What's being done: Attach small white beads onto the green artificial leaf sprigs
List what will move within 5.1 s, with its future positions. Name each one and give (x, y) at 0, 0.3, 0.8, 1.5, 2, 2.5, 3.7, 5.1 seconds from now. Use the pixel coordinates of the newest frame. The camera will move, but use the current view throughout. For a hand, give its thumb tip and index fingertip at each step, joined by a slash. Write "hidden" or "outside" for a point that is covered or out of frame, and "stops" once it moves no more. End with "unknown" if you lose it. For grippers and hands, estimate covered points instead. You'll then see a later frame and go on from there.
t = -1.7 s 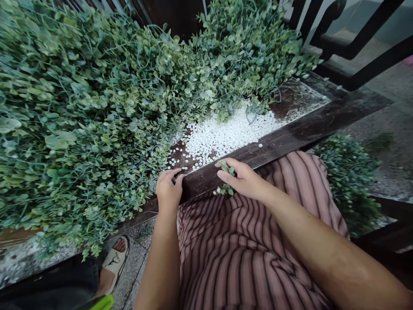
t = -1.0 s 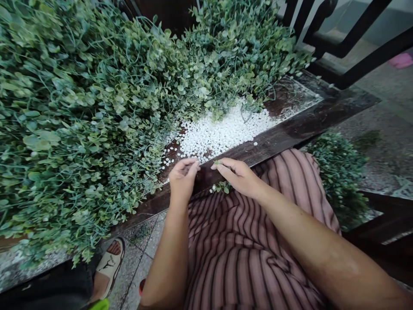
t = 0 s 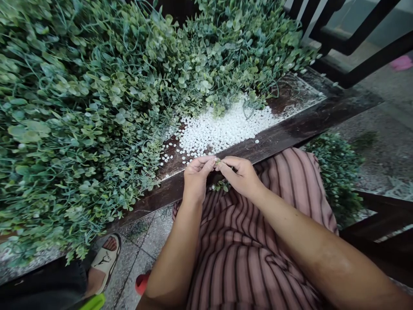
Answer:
right hand: (218, 165)/(216, 175) (218, 165)/(216, 175) (219, 164)/(219, 175) (219, 164)/(222, 175) (218, 162)/(225, 174) (217, 164)/(220, 175) (218, 165)/(219, 173) (251, 108)/(250, 96)

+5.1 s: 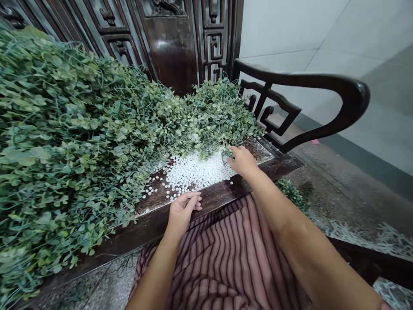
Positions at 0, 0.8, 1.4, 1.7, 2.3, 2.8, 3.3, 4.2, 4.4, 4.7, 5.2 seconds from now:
green artificial leaf sprig: hidden (239, 149) (214, 179) (206, 192) (206, 187) (203, 191) (195, 201) (198, 208) stops
left hand: (201, 197)/(200, 195) (201, 198)/(202, 196) (202, 192)/(204, 188) (201, 189)/(198, 188) (201, 187)/(196, 187) (203, 190)/(199, 194) (189, 194)/(185, 194) (167, 197)/(166, 189) (168, 195)/(170, 191) (172, 193)/(175, 188) (179, 192)/(183, 191)
right hand: (227, 158)/(226, 149) (237, 153)/(236, 150) (213, 179)/(219, 173) (206, 188)/(204, 188) (210, 186)/(211, 182) (208, 193)/(208, 184) (208, 187)/(206, 193) (206, 193)/(204, 203) (207, 194)/(203, 203) (204, 193)/(202, 202) (201, 197)/(206, 206)

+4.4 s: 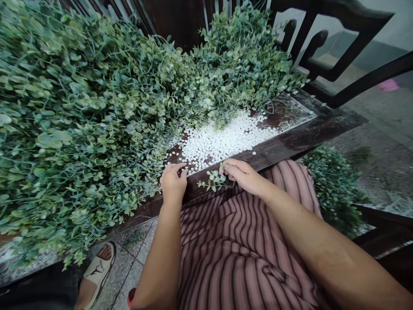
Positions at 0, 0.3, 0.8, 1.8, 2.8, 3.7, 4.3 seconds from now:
green artificial leaf sprig: (214, 180) (214, 179) (213, 179) (215, 173) (215, 173) (217, 169) (224, 176)
left hand: (186, 169)/(187, 165) (189, 167)/(191, 162) (196, 165)/(200, 164) (215, 165)/(215, 160) (214, 166)/(218, 160) (214, 164)/(215, 160) (218, 167)/(219, 162)

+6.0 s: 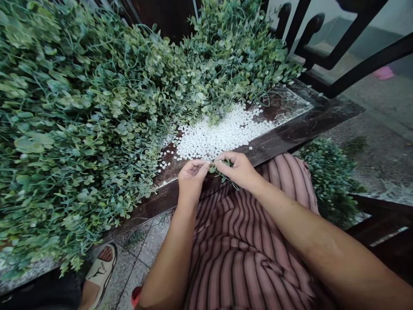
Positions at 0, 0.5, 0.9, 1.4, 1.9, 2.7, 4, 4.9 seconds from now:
green artificial leaf sprig: (221, 171) (219, 169) (218, 169) (218, 169) (218, 171) (220, 173) (223, 169) (221, 181)
left hand: (211, 164)/(206, 163) (209, 163)/(206, 163) (209, 162)/(206, 163) (208, 161)/(205, 162) (210, 163)/(207, 163) (211, 164)/(208, 164) (215, 167)/(210, 160) (196, 166)/(198, 159)

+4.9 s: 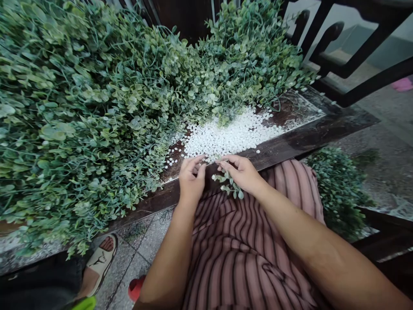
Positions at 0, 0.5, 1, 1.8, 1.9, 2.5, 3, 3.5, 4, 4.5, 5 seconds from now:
left hand: (203, 165)/(205, 158) (201, 164)/(203, 163) (202, 163)/(202, 160) (212, 165)/(214, 164) (213, 165)/(215, 162) (211, 158)/(209, 158) (214, 163)/(213, 159) stops

